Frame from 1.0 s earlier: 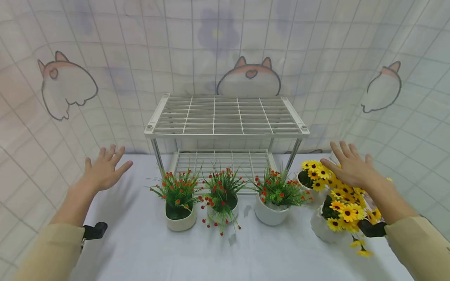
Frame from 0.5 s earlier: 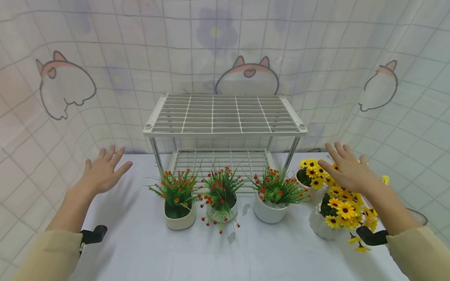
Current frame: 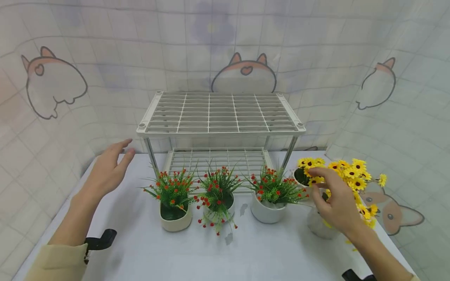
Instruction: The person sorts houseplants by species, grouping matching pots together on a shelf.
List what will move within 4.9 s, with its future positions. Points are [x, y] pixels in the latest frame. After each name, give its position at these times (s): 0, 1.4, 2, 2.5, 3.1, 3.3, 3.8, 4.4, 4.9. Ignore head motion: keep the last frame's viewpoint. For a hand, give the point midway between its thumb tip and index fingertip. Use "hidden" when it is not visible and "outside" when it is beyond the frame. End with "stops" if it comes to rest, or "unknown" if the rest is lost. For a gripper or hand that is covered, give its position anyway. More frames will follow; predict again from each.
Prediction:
red-flowered plant in white cylindrical pot: [270, 201] [270, 199] [270, 199] [274, 196] [275, 185] [271, 178] [253, 153] [215, 109] [199, 91]
left hand: [135, 144] [145, 126] stops
right hand: [306, 176] [273, 197] [270, 196] [273, 195] [273, 183] [269, 178] [251, 155] [221, 117] [204, 97]

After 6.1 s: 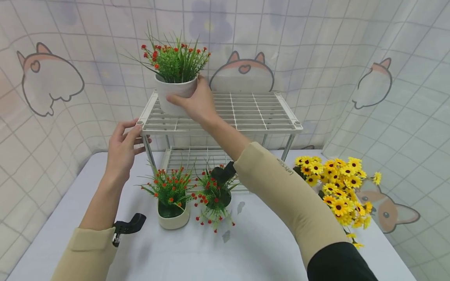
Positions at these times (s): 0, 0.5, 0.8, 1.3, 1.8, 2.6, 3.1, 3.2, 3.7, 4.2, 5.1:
red-flowered plant in round white pot: [215, 198] [215, 198] [215, 198] [215, 198] [215, 198] [215, 198] [216, 197] [216, 196] [224, 193] [232, 186] [250, 154]
right hand: [182, 87] [198, 96] [210, 113] [231, 161] [254, 175] [230, 200] [222, 198] [222, 198] [230, 194] [238, 192] [254, 159]

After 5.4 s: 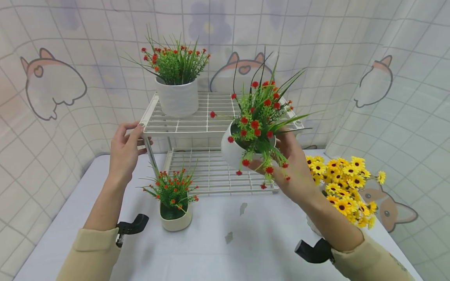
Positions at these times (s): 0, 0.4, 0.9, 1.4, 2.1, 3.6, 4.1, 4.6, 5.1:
red-flowered plant in round white pot: [253, 132] [249, 104] [236, 86] [228, 83] stops
right hand: [260, 138] [253, 114] [242, 96] [233, 93] [234, 95] [207, 205] [188, 206] [195, 202] [197, 202]

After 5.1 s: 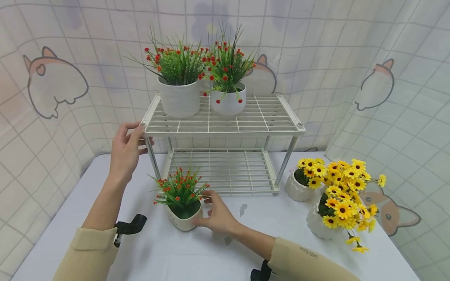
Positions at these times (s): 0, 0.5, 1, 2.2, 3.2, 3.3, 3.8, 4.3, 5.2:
red-flowered plant in cream lettered pot: [184, 201] [184, 201] [188, 202] [231, 186] [281, 112] [281, 105] [277, 89] [275, 86] [275, 85]
right hand: [197, 203] [189, 205] [195, 205] [237, 189] [281, 118] [283, 112] [278, 96] [276, 94] [284, 130]

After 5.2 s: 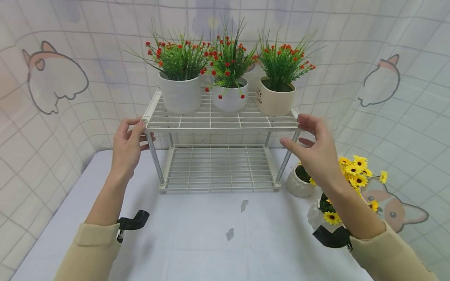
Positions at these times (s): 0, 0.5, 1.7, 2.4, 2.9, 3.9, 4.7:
yellow-flowered plant in white textured pot: [333, 214] [333, 214] [337, 211] [337, 210] [334, 210] [263, 177] [209, 162]
right hand: [287, 127] [283, 181] [318, 217] [331, 207] [327, 205] [256, 180] [206, 166]

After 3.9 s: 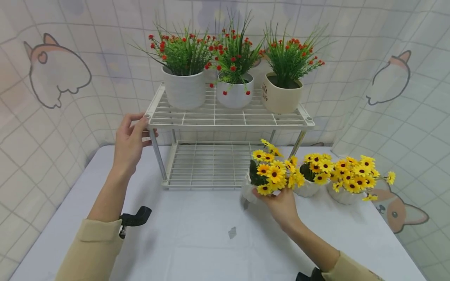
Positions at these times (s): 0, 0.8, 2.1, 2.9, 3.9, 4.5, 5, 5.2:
yellow-flowered plant in white textured pot: [268, 176] [212, 160] [188, 156] stops
right hand: [260, 179] [209, 163] [198, 171] [248, 194] [311, 184] [310, 176] stops

